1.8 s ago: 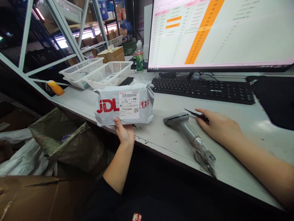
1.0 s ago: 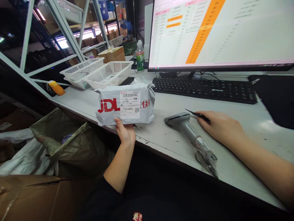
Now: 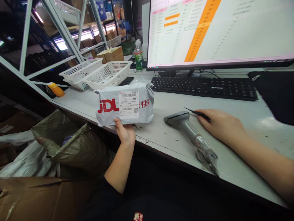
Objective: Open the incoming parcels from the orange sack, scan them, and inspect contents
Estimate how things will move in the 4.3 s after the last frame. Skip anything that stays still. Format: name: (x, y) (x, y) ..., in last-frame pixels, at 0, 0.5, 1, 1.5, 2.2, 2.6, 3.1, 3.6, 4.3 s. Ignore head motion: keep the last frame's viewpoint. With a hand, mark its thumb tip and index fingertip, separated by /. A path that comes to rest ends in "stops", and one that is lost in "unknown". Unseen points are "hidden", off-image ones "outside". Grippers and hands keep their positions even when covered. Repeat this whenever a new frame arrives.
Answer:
gray JDL plastic mailer bag: (124, 104) (125, 104) (125, 104) (125, 105) (124, 105) (124, 104) (124, 104) (124, 104) (106, 123)
left hand: (112, 116)/(118, 108) (112, 116)/(118, 108) (112, 116)/(118, 108) (113, 116)/(117, 108) (112, 116)/(116, 108) (112, 116)/(116, 108) (112, 116)/(116, 108) (112, 116)/(117, 108) (122, 117)/(128, 110)

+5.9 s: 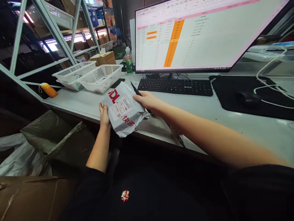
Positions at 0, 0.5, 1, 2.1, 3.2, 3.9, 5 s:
gray JDL plastic mailer bag: (124, 110) (128, 107) (122, 107) (128, 109) (130, 105) (127, 106) (124, 119)
slim black utility knife: (138, 94) (135, 98) (130, 91) (130, 91) (195, 104) (203, 111) (203, 111)
left hand: (104, 102)/(99, 100) (130, 115)/(124, 100) (114, 97)/(115, 97) (120, 96)/(120, 98) (127, 97)/(125, 96) (127, 93)/(126, 96) (136, 104)/(137, 105)
right hand: (132, 98)/(133, 100) (125, 98)/(127, 99) (128, 98)/(128, 96) (137, 95)/(134, 98) (191, 104)/(189, 103) (127, 101)/(131, 96) (134, 129)/(138, 127)

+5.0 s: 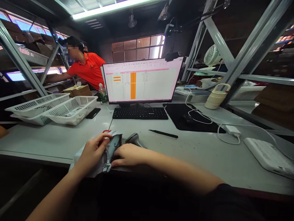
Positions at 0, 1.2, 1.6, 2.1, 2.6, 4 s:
gray JDL plastic mailer bag: (97, 156) (101, 159) (98, 162) (115, 151) (130, 141) (99, 185)
light blue product box: (113, 146) (99, 149) (97, 146) hidden hidden (102, 153)
left hand: (108, 138)/(110, 137) (108, 168)/(96, 170) (91, 173)/(85, 165) unknown
right hand: (110, 166)/(114, 161) (108, 153)/(108, 157) (120, 149)/(117, 152) unknown

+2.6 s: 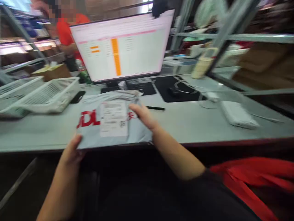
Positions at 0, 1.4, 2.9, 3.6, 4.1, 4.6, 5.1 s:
gray JDL plastic mailer bag: (114, 120) (89, 163) (84, 130) (85, 121) (61, 134) (31, 149) (47, 139)
light blue product box: hidden (92, 135) (107, 126) (100, 121) (89, 128) (82, 121) (90, 126)
left hand: (84, 133)/(93, 125) (60, 153)/(62, 148) (102, 154)/(100, 145) (77, 142)/(72, 141) unknown
right hand: (124, 104)/(122, 99) (109, 161)/(106, 156) (94, 125)/(95, 108) (90, 117)/(101, 107) (89, 126)/(96, 106) (91, 137)/(74, 142) (122, 126)/(120, 108)

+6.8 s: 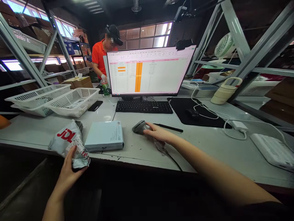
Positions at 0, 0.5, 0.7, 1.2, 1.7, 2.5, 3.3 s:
gray JDL plastic mailer bag: (70, 144) (96, 140) (111, 138) (117, 145) (121, 145) outside hidden
light blue product box: (105, 136) (105, 136) (105, 136) (105, 136) (105, 136) (105, 136) (109, 126)
right hand: (142, 131)/(142, 122) (116, 168)/(105, 152) (120, 143)/(116, 139) (134, 146)/(126, 136) (135, 139)/(133, 133) (135, 140)/(137, 138) (124, 140)/(127, 121)

